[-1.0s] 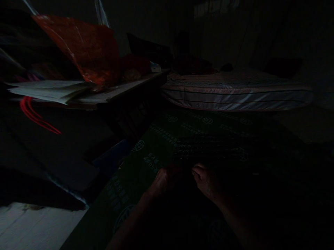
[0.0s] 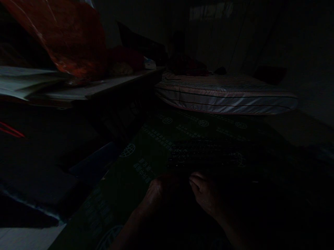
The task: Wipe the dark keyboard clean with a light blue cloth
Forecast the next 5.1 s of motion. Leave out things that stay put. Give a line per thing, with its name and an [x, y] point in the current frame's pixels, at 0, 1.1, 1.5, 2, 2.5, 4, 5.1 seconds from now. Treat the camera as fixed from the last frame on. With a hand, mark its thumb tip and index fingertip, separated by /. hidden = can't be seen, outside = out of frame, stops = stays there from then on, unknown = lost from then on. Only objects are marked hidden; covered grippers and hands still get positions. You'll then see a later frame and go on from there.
small black keycap: hidden hidden hidden hidden hidden [191, 137] [189, 177]
left hand: [177, 184]/[180, 184] [176, 184]/[180, 183] [176, 184]/[180, 184] [178, 185]/[180, 181] [179, 187]/[179, 177] [179, 189]/[179, 178] [180, 185]/[183, 183]
right hand: [192, 182]/[187, 186] [193, 182]/[188, 186] [192, 182]/[188, 186] [195, 171]/[190, 172] [196, 141]/[194, 143] [192, 139]/[191, 140] [191, 183]/[188, 186]

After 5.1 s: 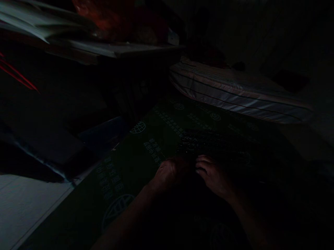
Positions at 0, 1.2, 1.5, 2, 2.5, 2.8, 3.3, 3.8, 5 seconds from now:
left hand: [188, 169]/[190, 169] [188, 169]/[189, 169] [188, 169]/[189, 169] [187, 169]/[189, 169] [187, 170]/[188, 171] [187, 170]/[189, 169] [188, 170]/[189, 169] [181, 163]/[184, 164] [180, 162]/[181, 166]

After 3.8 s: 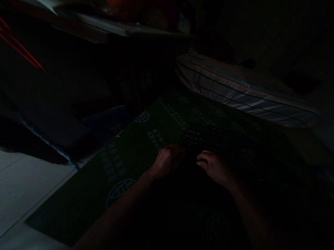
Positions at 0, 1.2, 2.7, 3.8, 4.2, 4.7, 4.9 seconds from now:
left hand: [182, 154]/[185, 155] [181, 153]/[182, 157] [180, 152]/[183, 155] [183, 150]/[179, 149] [182, 150]/[179, 150] stops

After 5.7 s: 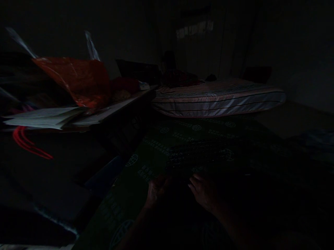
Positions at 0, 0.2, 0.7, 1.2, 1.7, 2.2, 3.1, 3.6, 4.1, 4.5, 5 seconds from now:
small black keycap: hidden hidden hidden hidden hidden hidden [189, 142] [191, 153] [196, 181] stops
left hand: [170, 178]/[172, 181] [170, 178]/[172, 181] [171, 179]/[173, 182] [173, 179]/[175, 183] [172, 180]/[175, 183] [174, 184]/[175, 180] [174, 185]/[175, 178] [174, 181]/[177, 183] [175, 180]/[177, 183] [175, 181]/[178, 181] [184, 196]/[189, 185]
right hand: [191, 185]/[190, 186] [191, 184]/[191, 187] [192, 184]/[191, 187] [192, 185]/[190, 186] [193, 186]/[189, 183] [195, 150]/[192, 151] [191, 144]/[190, 146] [192, 155]/[190, 157] [198, 183]/[195, 186] stops

